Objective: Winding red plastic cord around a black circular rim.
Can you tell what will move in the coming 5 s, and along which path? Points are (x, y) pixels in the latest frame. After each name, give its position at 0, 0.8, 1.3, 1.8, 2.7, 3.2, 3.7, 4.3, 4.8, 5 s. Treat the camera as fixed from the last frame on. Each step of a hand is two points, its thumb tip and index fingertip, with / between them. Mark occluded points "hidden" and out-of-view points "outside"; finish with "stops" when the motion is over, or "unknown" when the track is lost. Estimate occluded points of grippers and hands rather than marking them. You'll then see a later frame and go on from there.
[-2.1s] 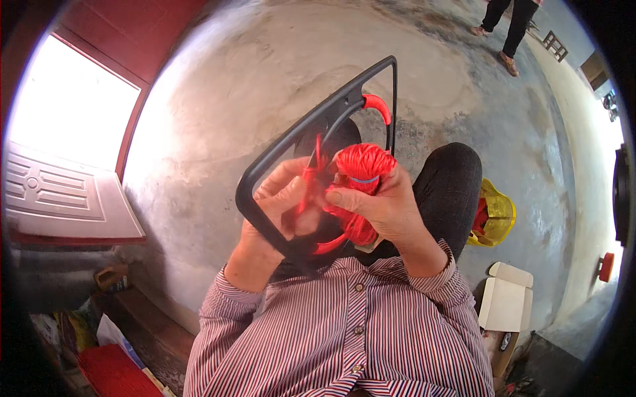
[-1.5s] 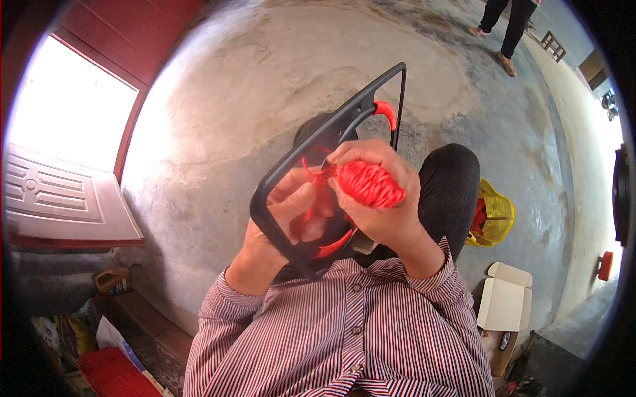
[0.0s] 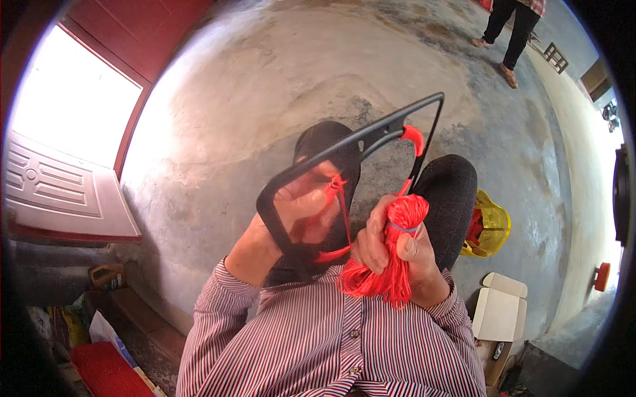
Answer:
black plastic frame with circular rim: (360, 187) (346, 185) (348, 183) (391, 202) (331, 180) (314, 179) (308, 180) (384, 211) (321, 181) (338, 184)
bundle of red plastic cord: (390, 250) (425, 217) (392, 212) (341, 178) (447, 174) (398, 199) (469, 186) (338, 167) (298, 182) (354, 185)
left hand: (323, 187)/(333, 165) (306, 166)/(317, 203) (310, 179)/(326, 209) (347, 222)/(355, 199) (283, 184)/(312, 163) (279, 187)/(285, 171) (269, 187)/(275, 173) (323, 203)/(361, 208) (291, 195)/(303, 168) (292, 203)/(312, 162)
right hand: (413, 242)/(379, 222) (451, 178)/(428, 174) (386, 178)/(385, 189) (350, 173)/(319, 156) (486, 168)/(459, 145) (402, 188)/(406, 181) (480, 173)/(466, 163) (361, 171)/(349, 142) (336, 242)/(339, 188) (385, 211)/(393, 173)

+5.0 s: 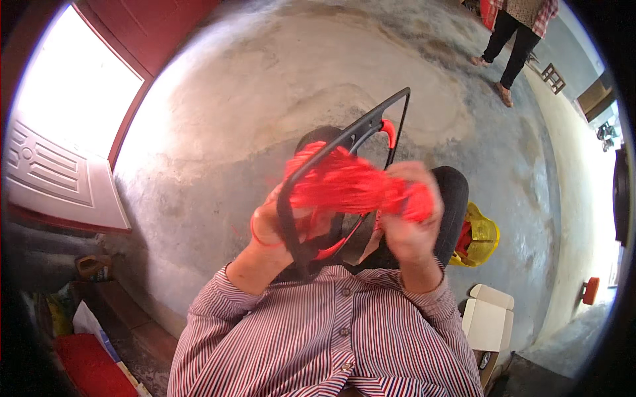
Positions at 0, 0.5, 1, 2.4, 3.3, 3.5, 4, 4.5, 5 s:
black plastic frame with circular rim: (343, 184) (318, 180) (345, 188) (340, 181) (362, 191) (346, 185) (334, 180) (378, 199) (331, 178)
bundle of red plastic cord: (358, 186) (422, 202) (347, 195) (350, 208) (324, 185) (322, 186) (415, 198) (342, 157) (313, 173)
left hand: (299, 199)/(318, 163) (279, 175)/(297, 168) (310, 198)/(326, 179) (307, 179)/(331, 180) (338, 224)/(341, 189) (327, 212)/(332, 187) (302, 183)/(312, 166) (332, 191)/(366, 194) (318, 206)/(320, 178)
right hand: (385, 212)/(395, 176) (437, 187)/(423, 184) (354, 195)/(359, 177) (350, 189)/(352, 176) (370, 192)/(361, 149) (359, 225)/(358, 171) (429, 178)/(424, 161) (366, 154)/(347, 133) (362, 231)/(356, 190)

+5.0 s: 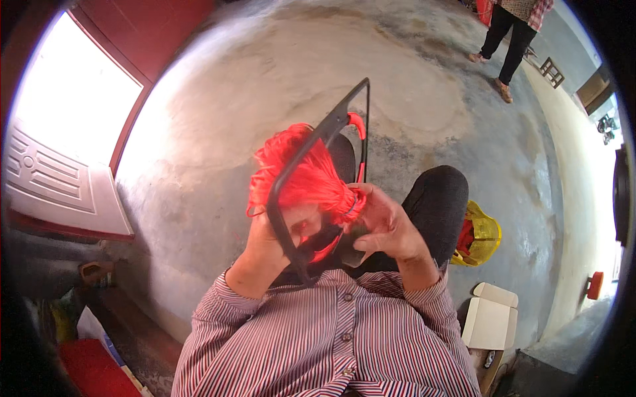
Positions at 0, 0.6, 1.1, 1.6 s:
black plastic frame with circular rim: (324, 182) (320, 182) (386, 207) (353, 180)
bundle of red plastic cord: (306, 177) (401, 205) (334, 193) (320, 150)
left hand: (311, 210)/(313, 181) (290, 181)/(307, 171) (314, 197)/(353, 200) (307, 142)/(341, 147)
right hand: (356, 234)/(349, 193) (400, 188)/(407, 174) (336, 177)/(320, 158) (360, 206)/(361, 200)

